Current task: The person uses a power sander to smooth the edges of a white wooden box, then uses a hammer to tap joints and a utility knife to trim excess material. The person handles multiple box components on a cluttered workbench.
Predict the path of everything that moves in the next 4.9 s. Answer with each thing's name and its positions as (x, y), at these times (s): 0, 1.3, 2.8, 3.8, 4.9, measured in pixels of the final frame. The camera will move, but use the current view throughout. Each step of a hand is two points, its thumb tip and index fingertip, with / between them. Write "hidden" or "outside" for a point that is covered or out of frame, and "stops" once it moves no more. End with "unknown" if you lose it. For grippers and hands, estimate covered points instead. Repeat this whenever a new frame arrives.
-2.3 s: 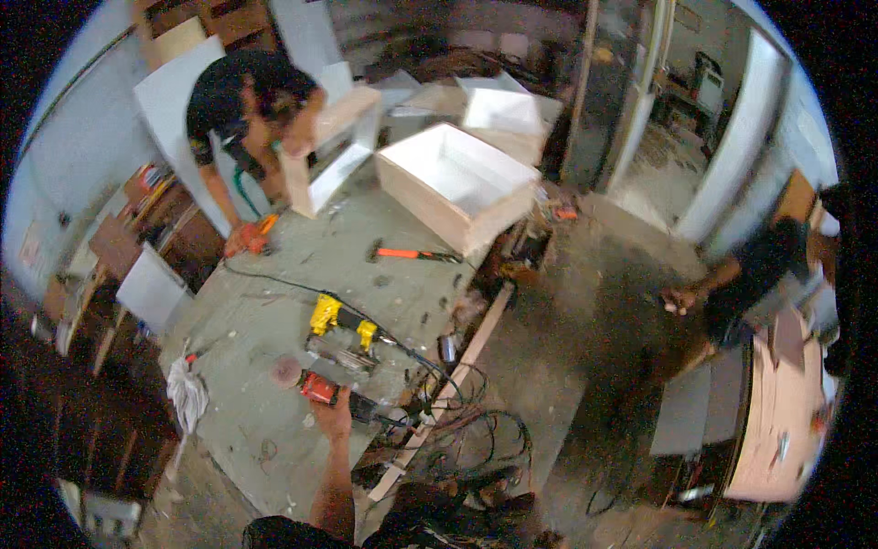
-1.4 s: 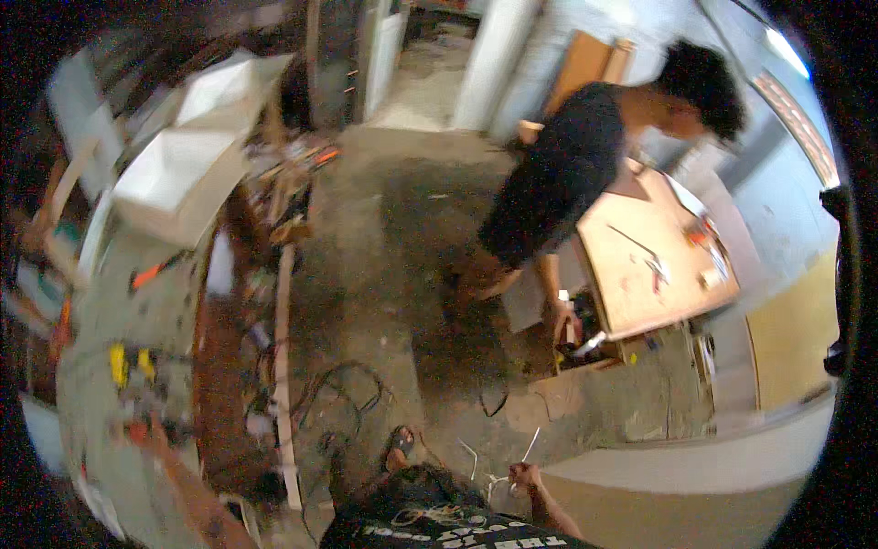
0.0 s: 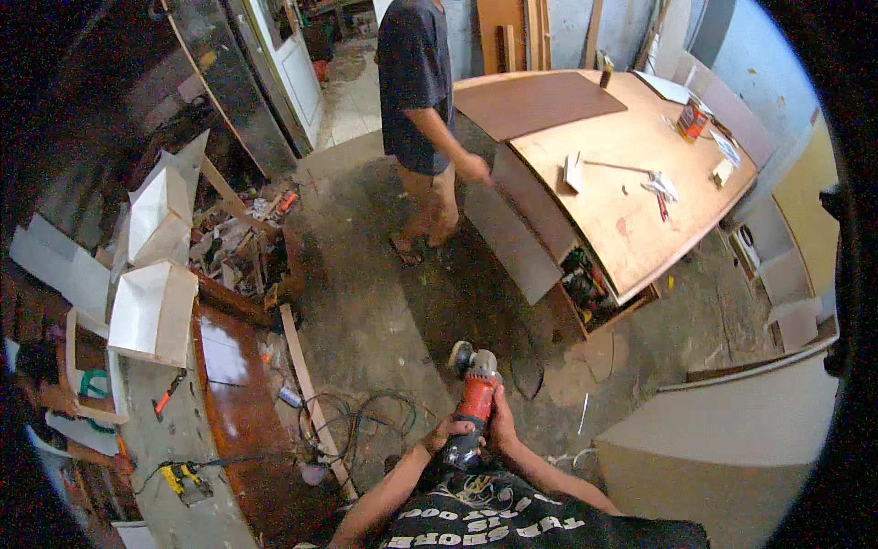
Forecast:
red and black power sander: (475, 401) (493, 277) (255, 230) (260, 316) (251, 320)
wooden box with white interior: (152, 313) (152, 313) (152, 313) (125, 384) (134, 384)
left hand: (470, 425)/(482, 424) (480, 313)/(479, 299) (156, 355)/(135, 357) (167, 406)/(161, 411) (162, 421)/(159, 419)
right hand: (504, 384)/(476, 385) (491, 267)/(485, 272) (250, 242)/(249, 231) (256, 313)/(258, 321) (241, 322)/(250, 303)

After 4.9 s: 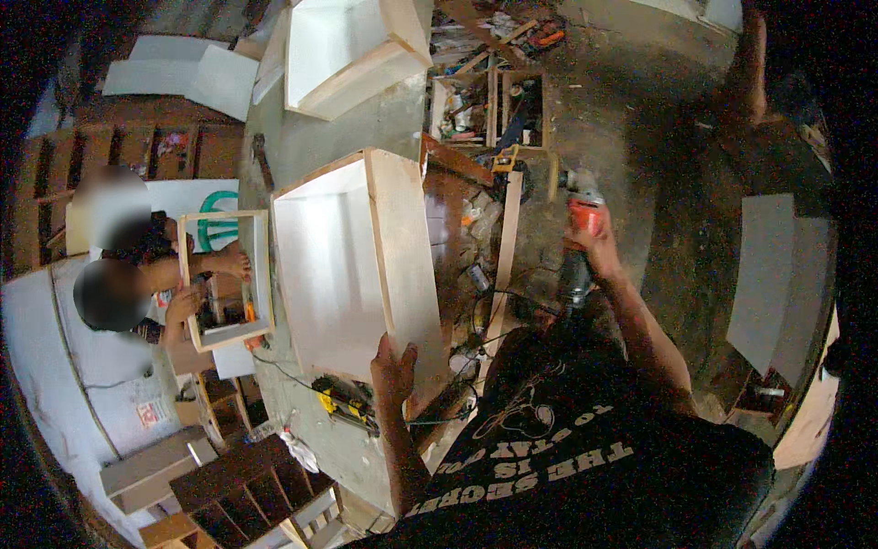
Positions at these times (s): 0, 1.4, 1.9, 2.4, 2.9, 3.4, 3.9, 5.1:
red and black power sander: (583, 231) (457, 186) (470, 198) (489, 199) (460, 185) (540, 200) (524, 132) (305, 305)
wooden box with white interior: (357, 274) (355, 262) (358, 255) (363, 251) (357, 262) (333, 273) (316, 240) (336, 227)
left hand: (412, 345)/(399, 334) (416, 283)/(397, 260) (413, 289)/(393, 269) (415, 292)/(396, 271) (417, 293)/(401, 270) (298, 295)/(286, 283) (258, 252)/(268, 249) (326, 314)/(331, 292)
right hand: (570, 230)/(583, 202) (444, 202)/(469, 154) (457, 212)/(490, 172) (475, 211)/(506, 177) (451, 209)/(482, 151) (524, 207)/(554, 169) (524, 167)/(511, 91) (332, 300)/(258, 294)

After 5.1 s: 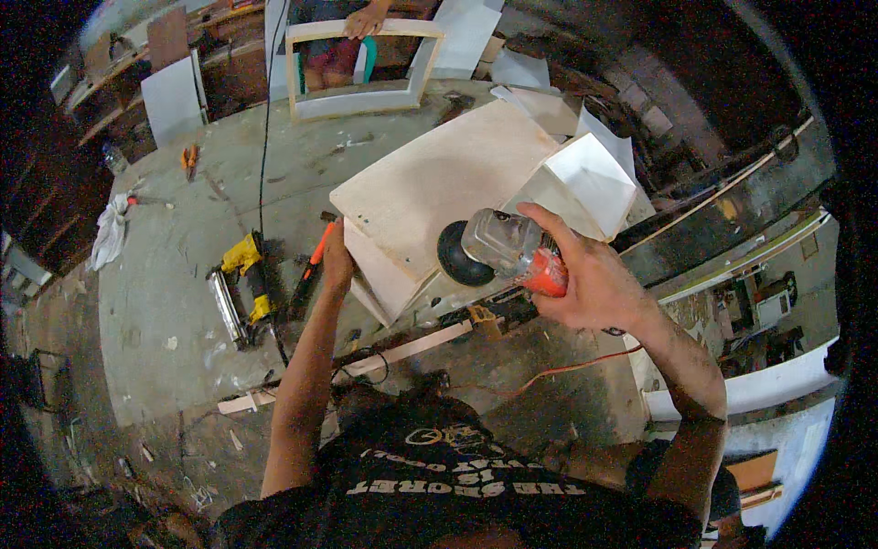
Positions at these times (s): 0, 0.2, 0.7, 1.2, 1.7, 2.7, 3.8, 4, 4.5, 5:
red and black power sander: (535, 265) (545, 244) (576, 185) (606, 148) (574, 186) (552, 224) (640, 210) (637, 272) (618, 370) (620, 368)
wooden box with white interior: (432, 206) (430, 204) (421, 202) (417, 201) (406, 206) (414, 201) (389, 201) (400, 196) (412, 169) (449, 203)
left hand: (339, 220)/(359, 217) (335, 222)/(354, 217) (321, 234)/(330, 224) (315, 241)/(316, 231) (326, 250)/(330, 245) (326, 240)/(335, 238) (329, 299)/(321, 299) (338, 283)/(328, 285) (341, 231)/(347, 226) (418, 260)/(408, 230)
right hand: (548, 292)/(529, 205) (559, 272)/(541, 188) (586, 213)/(579, 146) (608, 169)/(613, 124) (585, 210)/(569, 136) (569, 248)/(541, 173) (632, 223)/(651, 188) (627, 283)/(650, 251) (610, 376)/(630, 353) (612, 377)/(625, 352)

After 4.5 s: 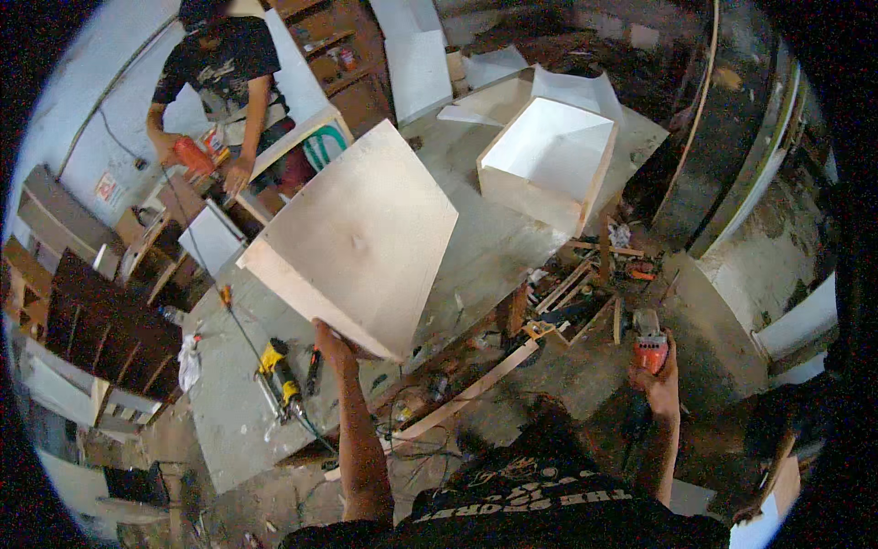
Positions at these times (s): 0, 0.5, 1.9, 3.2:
red and black power sander: (649, 357) (671, 344) (618, 253) (285, 337)
wooden box with white interior: (357, 244) (360, 270) (375, 303) (372, 313)
left hand: (314, 321)/(329, 312) (329, 334)/(340, 307) (383, 386)/(384, 352) (421, 371)/(369, 398)
right hand: (635, 369)/(664, 327) (660, 361)/(675, 321) (611, 279)/(608, 217) (313, 336)/(239, 320)

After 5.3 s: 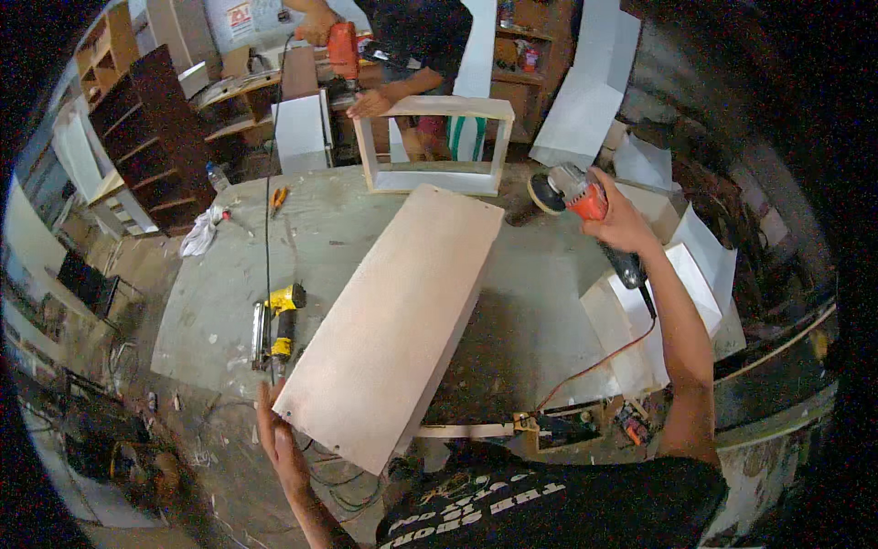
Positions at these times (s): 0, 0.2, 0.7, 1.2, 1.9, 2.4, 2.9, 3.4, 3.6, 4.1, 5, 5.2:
red and black power sander: (590, 206) (615, 255) (555, 181) (480, 158) (562, 191) (547, 185) (545, 157) (554, 171) (561, 194) (556, 199) (524, 206) (516, 214)
wooden box with white interior: (395, 327) (393, 318) (398, 315) (399, 317) (401, 312) (397, 315) (387, 297) (397, 298) (399, 310) (399, 309) (405, 300) (405, 303)
left hand: (299, 424)/(271, 398) (291, 391)/(293, 368) (263, 369)/(289, 357) (255, 382)/(279, 363) (254, 372)/(278, 357) (249, 379)/(275, 362) (238, 322)/(252, 310) (368, 334)/(373, 291) (356, 357)/(367, 314) (359, 365)/(367, 312) (355, 371)/(359, 315) (352, 372)/(354, 316)
right hand: (587, 224)/(591, 166) (612, 280)/(625, 213) (565, 207)/(547, 140) (497, 182)/(469, 126) (573, 217)/(553, 154) (559, 205)/(529, 144) (556, 178)/(527, 118) (564, 191)/(530, 133) (574, 210)/(533, 158) (571, 215)/(525, 169) (525, 230)/(515, 176) (518, 236)/(506, 191)

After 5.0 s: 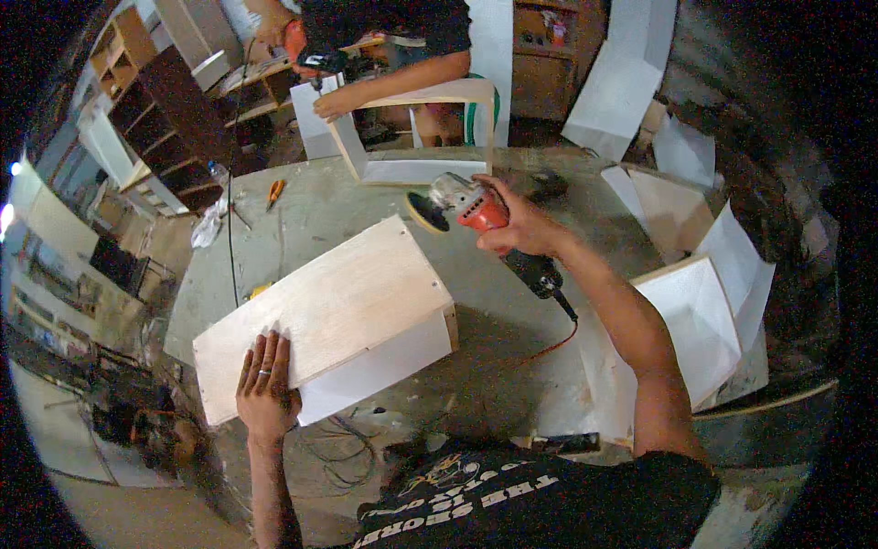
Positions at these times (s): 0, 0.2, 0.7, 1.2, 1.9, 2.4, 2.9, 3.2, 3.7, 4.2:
red and black power sander: (484, 215) (475, 224) (505, 273) (604, 412) (513, 541) outside outside outside outside outside
wooden box with white interior: (332, 323) (336, 324) (332, 325) (302, 348) (320, 370) (387, 420) (453, 357) (469, 353) stops
left hand: (281, 385)/(282, 337) (281, 385)/(280, 336) (282, 381)/(283, 332) (195, 376)/(170, 343) (267, 343)/(262, 330) (336, 414)/(334, 383) (521, 383)/(510, 342) (540, 372)/(531, 340) (546, 370)/(542, 343) (545, 369)/(543, 344)
right hand: (482, 245)/(479, 178) (470, 254)/(469, 196) (499, 302)/(496, 238) (584, 424)/(596, 387) (520, 542)/(519, 528) outside outside outside outside outside

